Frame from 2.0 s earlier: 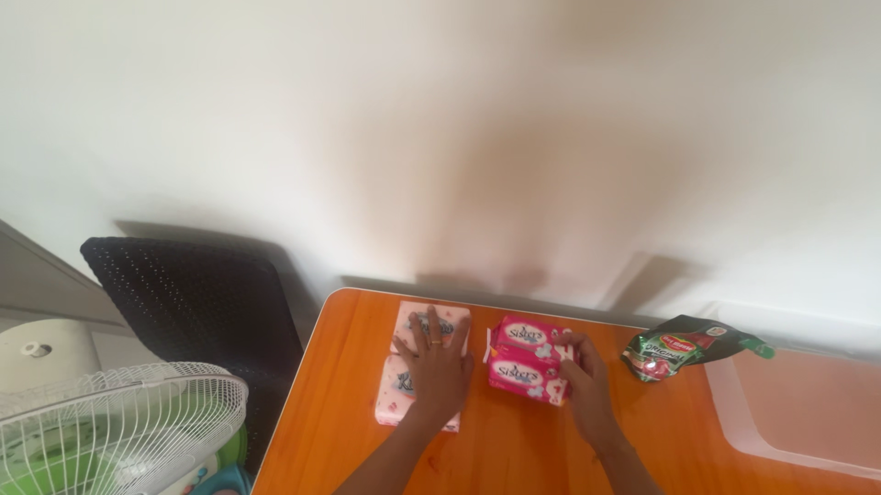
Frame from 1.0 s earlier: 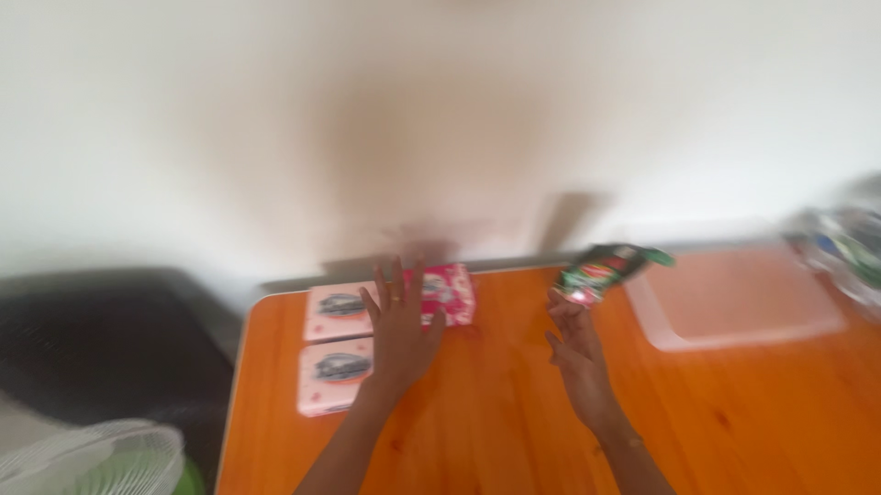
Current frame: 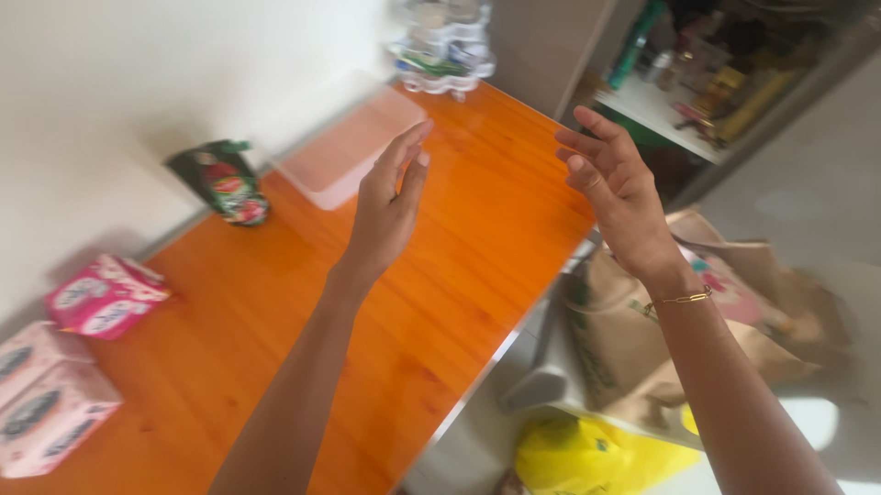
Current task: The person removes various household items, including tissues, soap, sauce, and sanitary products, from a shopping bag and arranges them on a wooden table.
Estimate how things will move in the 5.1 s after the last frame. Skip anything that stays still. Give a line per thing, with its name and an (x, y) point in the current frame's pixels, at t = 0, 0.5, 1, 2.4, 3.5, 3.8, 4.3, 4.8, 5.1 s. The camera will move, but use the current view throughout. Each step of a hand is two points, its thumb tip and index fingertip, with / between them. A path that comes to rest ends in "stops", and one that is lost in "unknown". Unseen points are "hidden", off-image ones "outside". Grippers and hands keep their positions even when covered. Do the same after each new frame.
large white and pink drawstring tissue bag: (727, 286) (727, 286) (727, 286) (671, 289) (789, 240) (727, 211) (705, 220) (717, 250) (631, 289)
white and teal baby wipes pack: hidden (664, 236) (664, 236) (673, 237) hidden hidden hidden hidden (680, 253)
left hand: (424, 155)/(427, 123) (621, 156)/(624, 131) (757, 161)/(766, 150) (690, 265)/(667, 250) (814, 239)/(750, 194) (738, 251)/(695, 187) (701, 261)/(669, 197) (728, 283)/(652, 235) (625, 317)/(565, 294)
right hand: (575, 160)/(580, 117) (777, 176)/(775, 139) outside (685, 291)/(674, 308) (848, 257)/(797, 232) (740, 223)/(712, 207) (722, 226)/(700, 200) (762, 235)/(716, 212) (724, 258)/(655, 215)

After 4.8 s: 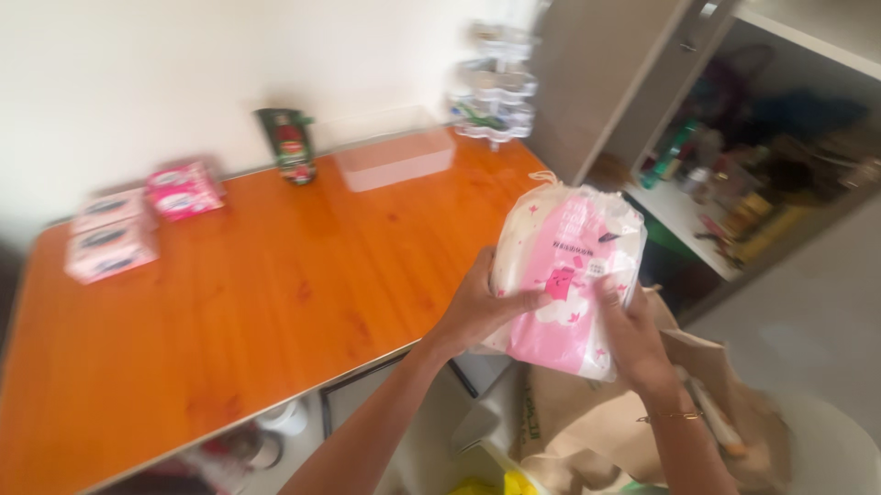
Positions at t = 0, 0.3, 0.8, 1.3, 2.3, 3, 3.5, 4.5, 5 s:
pale pink tissue pack: (110, 210) (110, 210) (110, 210) (110, 210) hidden (116, 221) (143, 214) (131, 210) (168, 223)
pale pink tissue pack: (110, 250) (110, 250) (110, 250) (110, 250) (110, 250) (127, 265) (153, 254) (138, 252) (174, 265)
large white and pink drawstring tissue bag: (564, 281) (476, 274) (287, 260) (211, 229) (75, 166) (43, 266) (95, 282) (60, 231) (99, 238)
left hand: (547, 295)/(523, 257) (435, 271)/(428, 265) (206, 262)/(229, 279) (146, 301)/(120, 219) outside outside (42, 256)/(59, 261) (29, 224)/outside (87, 243)/(30, 234)
right hand: (603, 280)/(594, 265) (525, 259)/(516, 234) (299, 237)/(303, 230) (197, 191)/(215, 185) (59, 116)/(73, 125) (109, 283)/(99, 242) (139, 272)/(132, 234) (111, 247)/(114, 215) (170, 272)/(161, 229)

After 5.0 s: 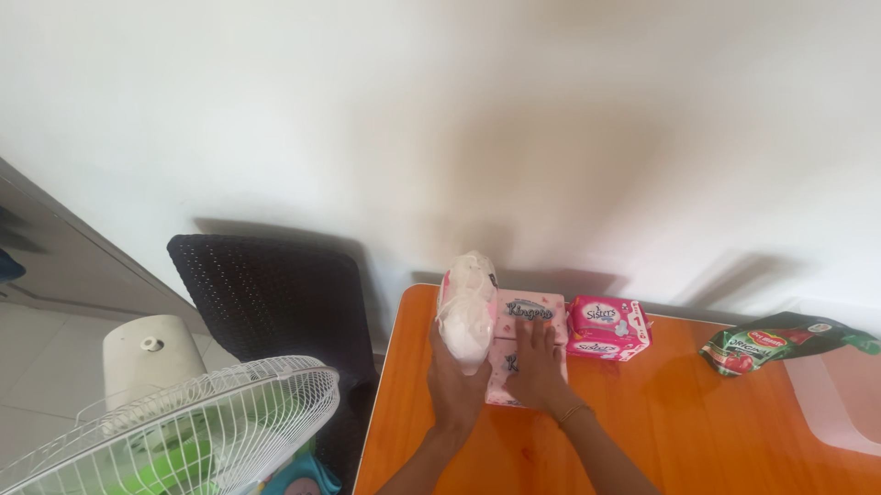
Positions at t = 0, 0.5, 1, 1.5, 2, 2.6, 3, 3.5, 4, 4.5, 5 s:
pale pink tissue pack: (520, 373) (514, 373) (509, 369) (501, 369) (501, 369) (501, 369) (501, 369) (501, 369) (501, 369) hidden hidden
large white and pink drawstring tissue bag: (468, 311) (475, 310) (451, 302) (467, 302) (466, 304) (475, 309) (469, 326) (469, 326) (469, 326) hidden hidden
left hand: (489, 357)/(438, 315) (491, 357)/(444, 312) (477, 337)/(422, 304) (482, 348)/(440, 301) (490, 360)/(436, 303) (499, 351)/(462, 295) (602, 356)/(599, 290) (808, 429)/(836, 372) outside outside unknown
right hand: (513, 379)/(522, 320) (498, 372)/(509, 321) (510, 369)/(519, 314) (482, 376)/(502, 327) (479, 374)/(506, 324) (551, 367)/(565, 320) (683, 405)/(732, 351) outside outside outside unknown

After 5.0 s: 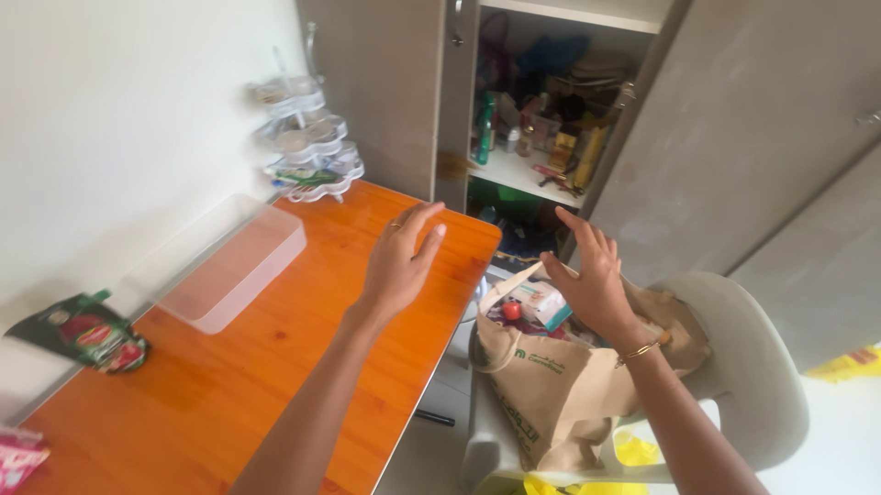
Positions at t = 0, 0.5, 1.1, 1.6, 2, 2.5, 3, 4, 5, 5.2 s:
white and teal baby wipes pack: (542, 302) (542, 302) (542, 302) (550, 304) (550, 302) (568, 294) (590, 271) (477, 239) (210, 336) (159, 356)
left hand: (441, 231)/(440, 209) (513, 202)/(513, 192) (561, 222)/(566, 217) (543, 265)/(542, 267) (545, 265)/(541, 269) (544, 273)/(543, 279) (587, 247)/(581, 254) (427, 227)/(434, 214) (184, 343)/(196, 329) (120, 370)/(141, 354)
right hand: (546, 260)/(560, 210) (609, 236)/(625, 195) (605, 250)/(608, 236) (548, 289)/(562, 305) (551, 293)/(559, 307) (590, 277)/(579, 282) (632, 292)/(617, 294) (527, 223)/(512, 215) (264, 272)/(278, 285) (218, 293)/(238, 302)

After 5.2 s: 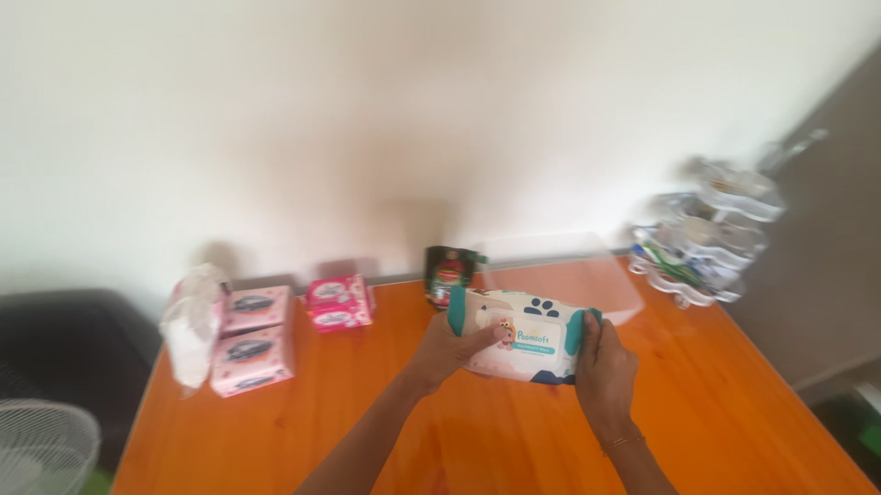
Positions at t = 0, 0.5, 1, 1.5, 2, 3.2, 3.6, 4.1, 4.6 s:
white and teal baby wipes pack: (523, 337) (449, 298) (389, 223) (395, 325) (375, 358) (362, 349) stops
left hand: (500, 328)/(505, 318) (425, 286)/(433, 283) (323, 206)/(359, 219) (372, 319)/(371, 313) (358, 356)/(336, 348) (336, 254)/(338, 236) (400, 236)/(409, 224) (586, 282)/(596, 275) (817, 404)/(827, 400)
right hand: (587, 317)/(583, 332) (505, 260)/(486, 278) (443, 182)/(423, 196) (445, 288)/(433, 305) (411, 318)/(402, 334) (427, 262)/(433, 234) (527, 268)/(531, 235) (730, 375)/(741, 338) outside

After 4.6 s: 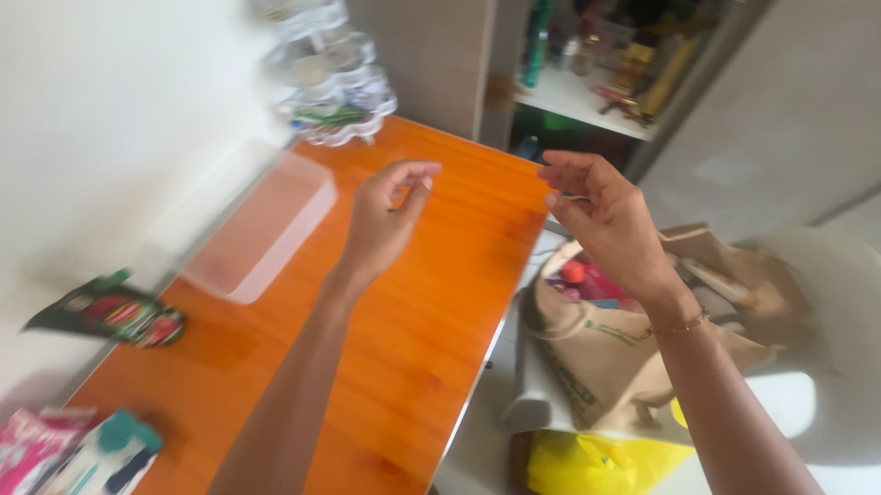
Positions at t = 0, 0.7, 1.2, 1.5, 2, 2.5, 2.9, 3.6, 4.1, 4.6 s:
hot pink wipes pouch with bear print: (600, 283) (600, 283) (600, 283) (600, 283) (610, 268) (644, 242) (709, 178) (488, 253) (320, 360) (252, 412)
left hand: (428, 181)/(437, 169) (636, 193)/(627, 206) (658, 209)/(658, 208) (646, 201)/(644, 213) (636, 205)/(634, 217) (623, 216)/(619, 226) (595, 207)/(605, 227) (417, 275)/(437, 266) (254, 374)/(282, 361) (190, 435)/(225, 416)
right hand: (552, 199)/(550, 161) (697, 210)/(691, 188) (648, 237)/(660, 211) (620, 247)/(658, 240) (604, 270)/(609, 261) (645, 246)/(649, 239) (699, 187)/(699, 171) (528, 203)/(522, 191) (399, 298)/(398, 296) (340, 350)/(328, 349)

